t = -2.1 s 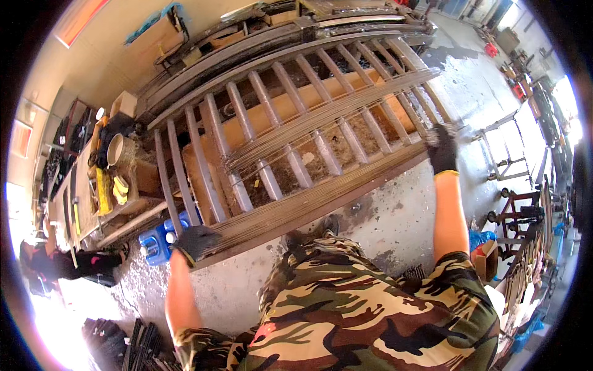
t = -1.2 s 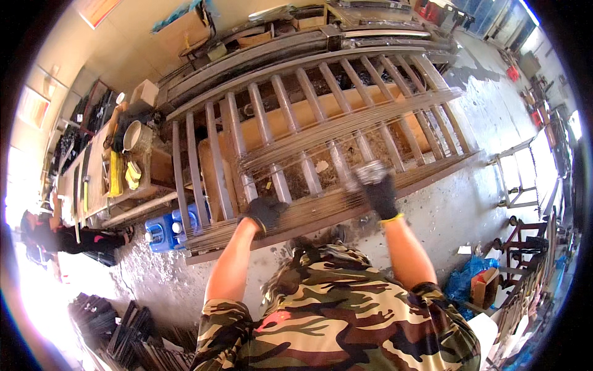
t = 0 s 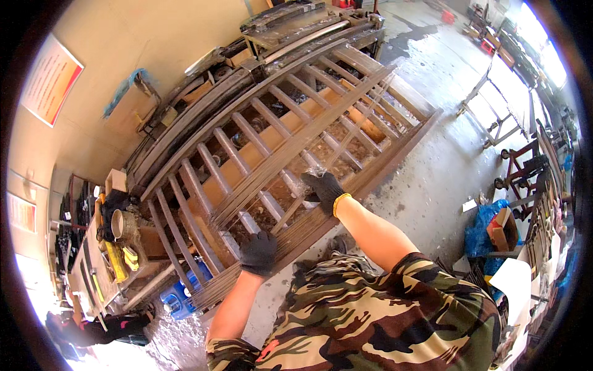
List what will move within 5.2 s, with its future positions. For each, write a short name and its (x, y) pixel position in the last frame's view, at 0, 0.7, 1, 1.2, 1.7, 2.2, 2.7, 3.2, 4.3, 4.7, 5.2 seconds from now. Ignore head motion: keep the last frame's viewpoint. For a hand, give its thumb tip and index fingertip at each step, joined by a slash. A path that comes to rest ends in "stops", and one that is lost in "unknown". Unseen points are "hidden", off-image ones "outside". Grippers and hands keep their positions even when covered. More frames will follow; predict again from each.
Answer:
steel wool scrubber: (311, 180) (310, 181) (310, 195) (315, 201) (321, 229) (300, 243) (307, 238) (338, 195) (399, 156) (371, 179) (383, 154)
bunch of thin metal rods: (329, 164) (329, 162) (334, 169) (336, 176) (331, 190) (326, 192) (337, 181) (346, 180) (374, 183) (362, 189) (358, 183)
left hand: (268, 241)/(266, 240) (257, 250)/(247, 242) (251, 263)/(258, 265) (265, 266)/(268, 274) (278, 268)/(280, 275) (287, 264)/(286, 273) (291, 258)/(291, 270) (274, 280)/(272, 280) (266, 283)/(268, 282) (271, 275)/(271, 280) (275, 275)/(276, 282)
right hand: (303, 181)/(304, 178) (300, 174)/(300, 180) (305, 191)/(305, 196) (311, 199)/(314, 204) (318, 244)/(315, 236) (292, 245)/(290, 246) (297, 241)/(299, 246) (329, 199)/(329, 192) (386, 160)/(379, 164) (359, 184)/(355, 180) (374, 154)/(368, 160)

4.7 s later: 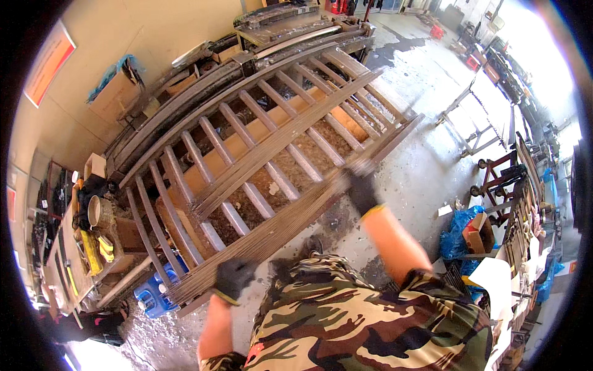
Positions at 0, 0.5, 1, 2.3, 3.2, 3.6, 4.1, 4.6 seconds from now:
steel wool scrubber: (355, 173) (368, 149) (374, 144) (397, 132) (330, 166) (302, 201) (312, 182) (310, 180)
bunch of thin metal rods: (347, 181) (344, 174) (327, 187) (296, 214) hidden hidden hidden hidden
bunch of thin metal rods: hidden hidden hidden hidden hidden (284, 141) (299, 151) (326, 166)
left hand: (255, 266)/(254, 271) (258, 265)/(258, 273) (236, 274)/(238, 270) (193, 280)/(190, 280) (236, 247)/(233, 246) (229, 202)/(226, 198) (236, 213)/(233, 213) (221, 271)/(209, 265)
right hand: (343, 178)/(339, 173) (359, 148)/(353, 155) (359, 153)/(357, 150) (386, 138)/(388, 125) (329, 166)/(332, 161) (293, 206)/(302, 192) (299, 189)/(300, 187) (301, 181)/(302, 182)

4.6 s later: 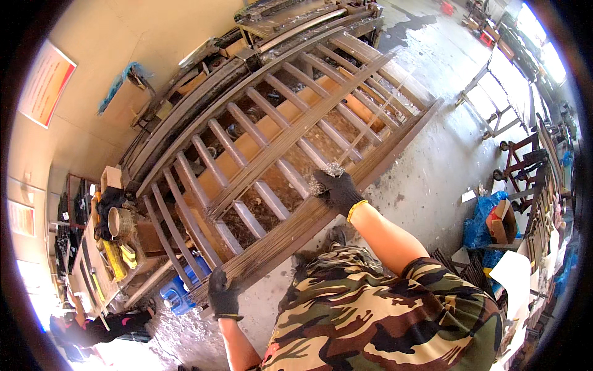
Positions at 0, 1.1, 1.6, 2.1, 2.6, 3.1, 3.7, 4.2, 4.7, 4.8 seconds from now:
steel wool scrubber: (325, 177) (303, 242) (383, 147) (383, 156) (393, 143) (398, 139) (449, 118) (313, 175) (315, 193) (315, 192)
bunch of thin metal rods: (341, 162) (338, 184) (356, 185) (362, 181) (364, 176) (346, 190) (306, 209) hidden hidden hidden
left hand: (239, 273)/(228, 267) (286, 263)/(288, 270) (251, 297)/(255, 304) (254, 292)/(256, 295) (270, 274)/(271, 282) (261, 275)/(261, 274) (221, 274)/(225, 267) (267, 237)/(264, 233) (249, 190)/(247, 186) (255, 183)/(254, 180)
right hand: (315, 179)/(317, 179) (298, 248)/(295, 248) (376, 153)/(374, 149) (372, 158)/(368, 159) (379, 150)/(374, 150) (393, 139)/(391, 137) (426, 122)/(427, 115) (309, 181)/(314, 177) (306, 200)/(313, 195) (305, 200)/(312, 194)

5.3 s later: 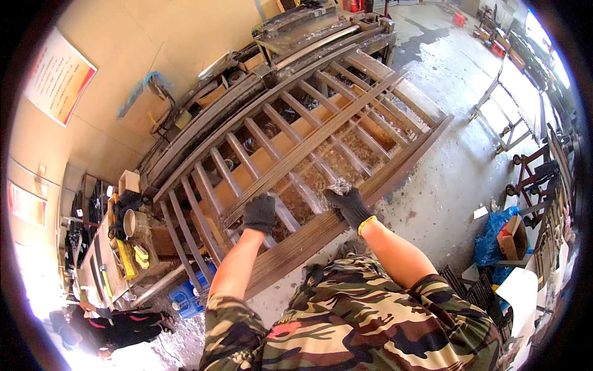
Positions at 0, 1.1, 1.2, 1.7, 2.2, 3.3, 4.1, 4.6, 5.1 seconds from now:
steel wool scrubber: (337, 189) (302, 228) (299, 232) (338, 196) (313, 233) (327, 230) (350, 205) (388, 164) (390, 172)
bunch of thin metal rods: (320, 150) (330, 186) (330, 186) (343, 186) (328, 196) (350, 189) (367, 181) (369, 190) (376, 190)
left hand: (268, 207)/(267, 203) (274, 244)/(285, 247) (284, 244)/(289, 253) (285, 254)/(289, 264) (291, 255)/(293, 261) (306, 262)/(306, 272) (295, 283)/(294, 280) (275, 289)/(279, 295) (276, 294)/(277, 295)
right hand: (324, 195)/(328, 198) (298, 233)/(298, 228) (294, 238)/(290, 236) (333, 195)/(333, 196) (316, 241)/(308, 234) (325, 222)/(323, 232) (342, 205)/(343, 207) (380, 158)/(380, 163) (382, 170)/(379, 168)

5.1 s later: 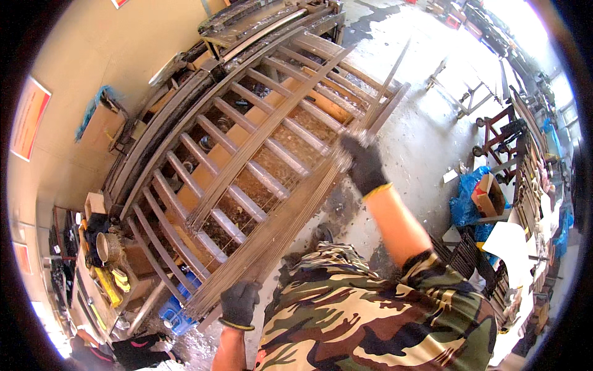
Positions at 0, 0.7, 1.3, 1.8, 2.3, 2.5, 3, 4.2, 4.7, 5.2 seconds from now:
steel wool scrubber: (352, 145) (318, 190) (372, 107) (337, 118) (339, 127) (290, 208) (291, 215) (289, 221) (284, 225) (311, 187)
bunch of thin metal rods: (340, 165) (331, 165) (346, 148) (317, 145) (331, 147) (313, 146) (319, 163) (305, 163) (303, 157) (319, 165)
left hand: (257, 290)/(259, 290) (252, 283)/(255, 288) (252, 290)/(252, 291) (266, 241)/(269, 243) (272, 253)/(276, 256) (273, 239)/(278, 242) (279, 240)/(281, 248) (277, 248)/(279, 251) (275, 252)/(278, 258) (272, 259)/(274, 264)
right hand: (343, 144)/(340, 143) (325, 167)/(323, 160) (371, 95)/(371, 95) (322, 113)/(319, 115) (325, 127)/(322, 129) (280, 208)/(282, 205) (283, 231)/(279, 229) (278, 237)/(273, 234) (273, 233)/(270, 231) (300, 193)/(294, 186)

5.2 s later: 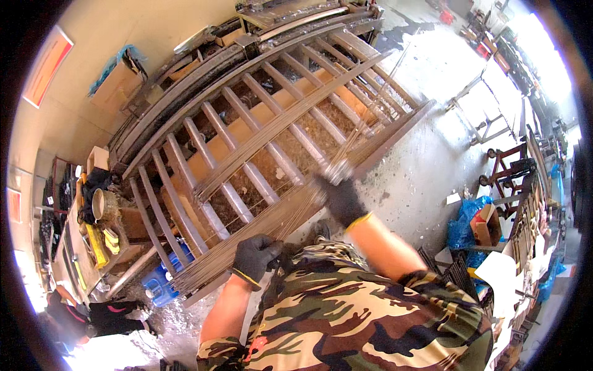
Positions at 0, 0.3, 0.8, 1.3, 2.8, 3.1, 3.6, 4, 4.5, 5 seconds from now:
steel wool scrubber: (331, 178) (364, 143) (353, 147) (291, 219) (508, 73) (285, 169) (289, 194) (290, 193) (300, 153) (309, 161)
bunch of thin metal rods: (343, 158) (350, 159) (339, 165) (327, 157) (275, 188) hidden hidden hidden hidden hidden
bunch of thin metal rods: hidden hidden hidden hidden hidden hidden (295, 116) (296, 115) (312, 131) (326, 144)
left hand: (280, 244)/(279, 249) (261, 257)/(261, 260) (270, 245)/(270, 248) (274, 235)/(273, 236) (195, 270)/(195, 271) (223, 236)/(222, 234) (226, 178)/(226, 176) (230, 175)/(228, 177) (239, 203)/(237, 203) (232, 247)/(238, 251)
right hand: (318, 182)/(313, 174) (348, 140)/(348, 143) (339, 143)/(332, 142) (283, 240)/(278, 229) (450, 97)/(450, 92) (285, 175)/(284, 167) (284, 199)/(290, 195) (284, 198)/(290, 195) (295, 150)/(293, 157) (306, 155)/(304, 158)

